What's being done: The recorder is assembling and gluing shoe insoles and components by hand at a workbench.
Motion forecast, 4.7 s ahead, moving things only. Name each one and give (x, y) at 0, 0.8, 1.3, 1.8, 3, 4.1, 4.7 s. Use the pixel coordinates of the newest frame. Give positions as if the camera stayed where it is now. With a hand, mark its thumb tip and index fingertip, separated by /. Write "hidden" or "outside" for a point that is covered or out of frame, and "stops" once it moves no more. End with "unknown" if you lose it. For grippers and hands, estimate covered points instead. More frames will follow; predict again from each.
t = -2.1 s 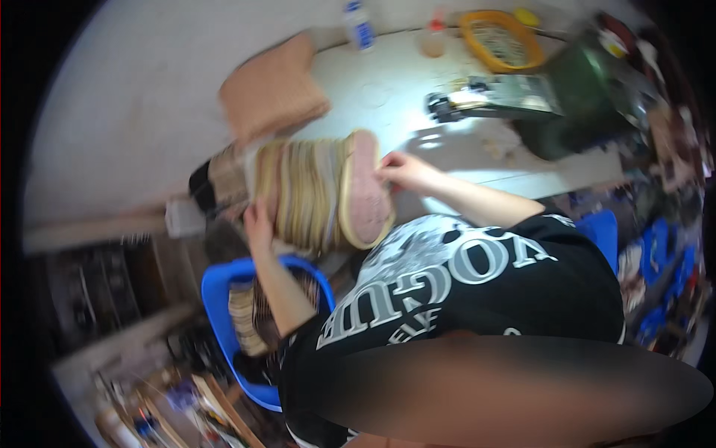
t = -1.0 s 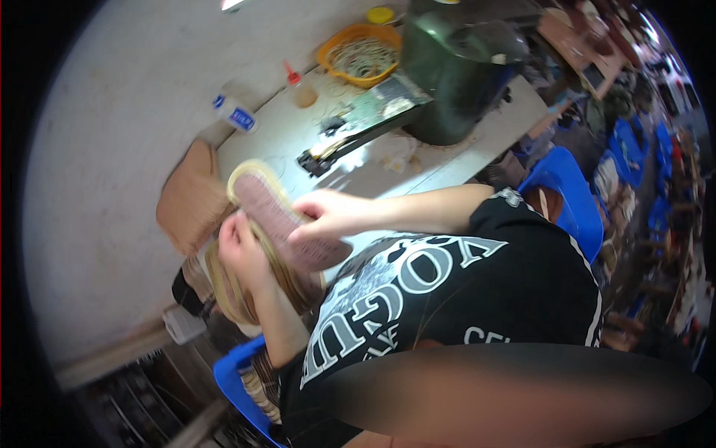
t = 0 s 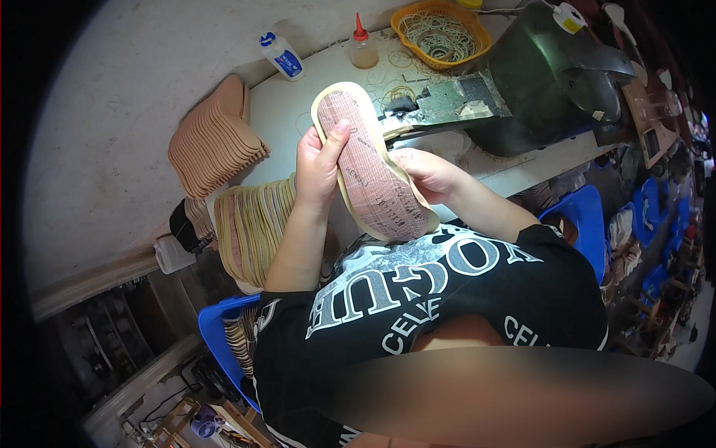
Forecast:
pink insole with tan edging: (367, 166) (349, 151) (365, 145) (379, 138) (359, 134) (375, 175) (378, 150)
left hand: (342, 125)/(350, 120) (361, 123)/(330, 106) (363, 102)/(343, 89) (371, 89)/(357, 93) (364, 130)/(353, 119) (373, 130)/(361, 153) (354, 115)/(347, 137)
right hand: (387, 155)/(363, 168) (398, 179)/(395, 176) (401, 202)/(385, 196) (404, 183)/(390, 176) (383, 141)/(367, 147) (381, 158)/(370, 158) (390, 186)/(382, 186)

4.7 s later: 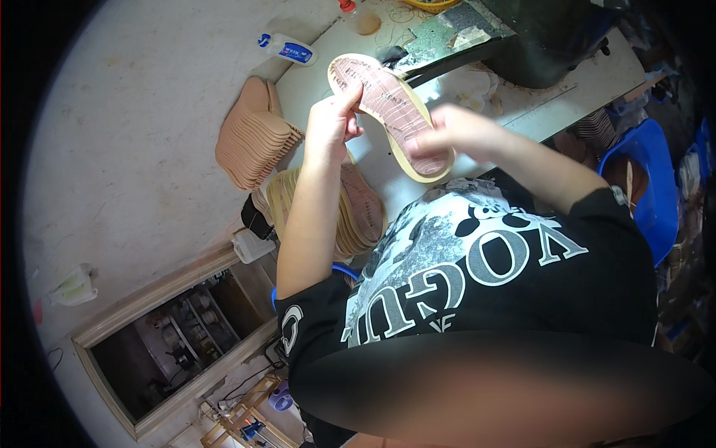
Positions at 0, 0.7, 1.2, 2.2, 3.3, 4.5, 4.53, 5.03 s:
pink insole with tan edging: (394, 112) (367, 81) (370, 92) (369, 141) (299, 159) (364, 159) (369, 144) (354, 97)
left hand: (359, 84)/(360, 107) (345, 50)/(316, 35) (370, 85)/(351, 87) (367, 83)/(372, 100) (263, 137)/(272, 95) (337, 141)/(374, 134) (349, 145)/(371, 145) (364, 88)/(353, 89)
right hand: (413, 147)/(409, 150) (387, 105)/(378, 119) (385, 88)/(377, 112) (371, 76)/(369, 89) (361, 188)/(355, 184) (376, 146)/(367, 136) (382, 141)/(376, 132) (388, 116)/(378, 134)

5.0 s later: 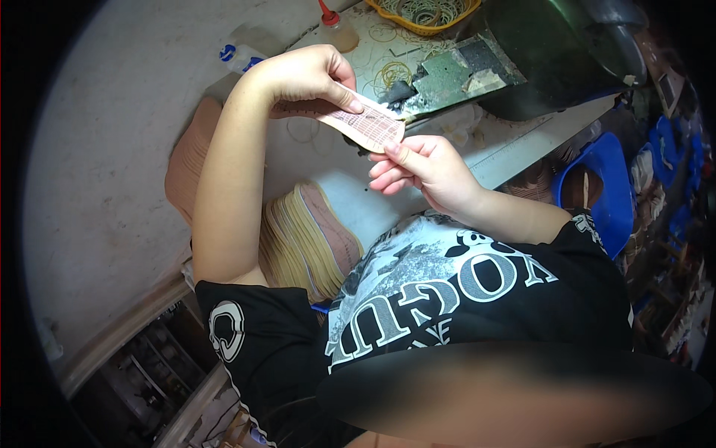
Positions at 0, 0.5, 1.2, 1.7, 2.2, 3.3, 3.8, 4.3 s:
pink insole with tan edging: (349, 119) (347, 143) (362, 191) (367, 197) (356, 216) (357, 215) (391, 247) (389, 224)
left hand: (360, 109)/(346, 109) (354, 131)/(340, 142) (350, 213)/(368, 160) (388, 213)/(352, 164) (376, 239)/(344, 189) (364, 226)/(368, 184) (354, 235)/(432, 229) (399, 208)/(402, 198)
right hand: (391, 143)/(374, 160) (399, 131)/(392, 155) (385, 188)/(369, 138) (405, 203)/(378, 145) (396, 229)/(352, 185) (375, 219)/(345, 196) (399, 217)/(404, 209) (399, 187)/(403, 175)

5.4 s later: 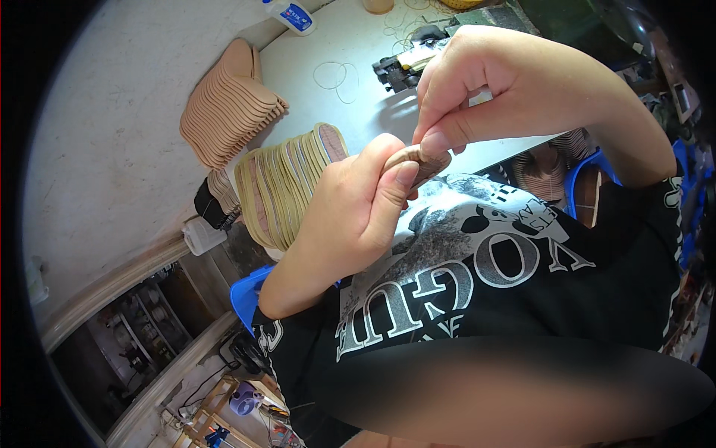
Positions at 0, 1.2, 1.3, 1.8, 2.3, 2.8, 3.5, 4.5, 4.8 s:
pink insole with tan edging: (412, 168) (397, 147) (397, 148) (391, 142) (394, 140) (307, 181) (316, 151) (360, 141) (362, 139)
white glue bottle with blue label: (290, 13) (290, 13) (290, 13) (290, 13) (290, 13) (290, 13) (284, 14) (309, 78) (311, 75)
left hand: (412, 165)/(411, 172) (399, 159)/(400, 139) (396, 161)/(396, 144) (400, 151)/(397, 134) (406, 139)/(399, 133) (259, 147)/(302, 138) (257, 158)/(280, 122) (302, 137)/(322, 100) (305, 136)/(325, 99)
right hand: (438, 153)/(432, 145) (421, 99)/(408, 111) (430, 118)/(415, 124) (434, 125)/(411, 105) (417, 125)/(405, 100) (294, 24)/(344, 18) (283, 26)/(285, 1) (334, 95)/(315, 80) (331, 91)/(314, 78)

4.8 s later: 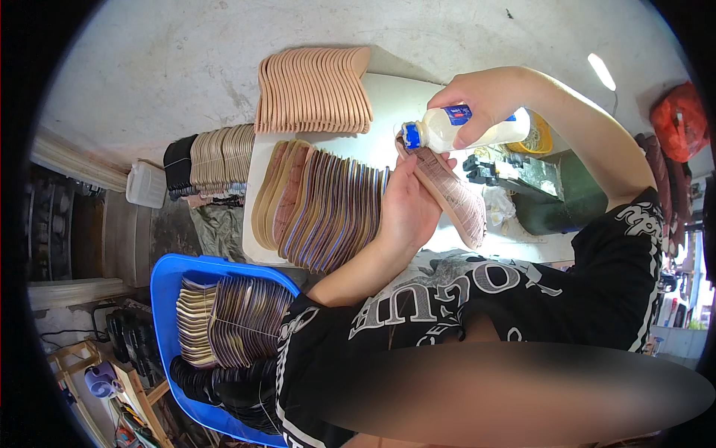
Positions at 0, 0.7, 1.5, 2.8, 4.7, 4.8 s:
pink insole with tan edging: (445, 190) (451, 193) (435, 183) (500, 255) (507, 231) (515, 236)
white glue bottle with blue label: (461, 128) (462, 128) (427, 79) (434, 88) stops
left hand: (407, 159)/(435, 146) (416, 162)/(438, 146) (396, 161)/(420, 146) (457, 208)/(487, 196) (512, 240)/(490, 237) (518, 239)/(495, 240)
right hand: (465, 147)/(440, 128) (468, 145)/(442, 128) (419, 83)/(432, 78) (497, 245)/(495, 197) (519, 233)/(521, 228) (529, 235)/(525, 233)

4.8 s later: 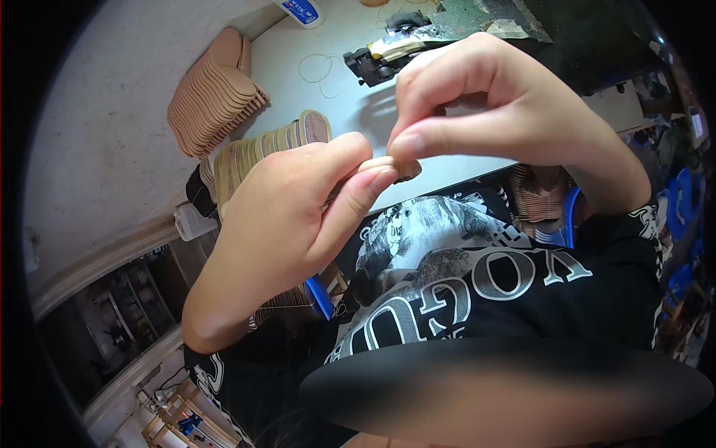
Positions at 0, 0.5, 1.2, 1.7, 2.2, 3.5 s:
pink insole with tan edging: (386, 168) (380, 164) (372, 141) (379, 136) (382, 143) (353, 66)
left hand: (386, 175)/(366, 182) (374, 173)/(350, 175) (383, 150)/(365, 161) (368, 129)/(355, 149) (349, 113)/(375, 154) (345, 58)/(323, 59)
right hand: (410, 156)/(411, 150) (426, 163)/(417, 149) (413, 141)/(406, 126) (410, 116)/(405, 115) (400, 122)/(408, 107) (390, 97)/(365, 116)

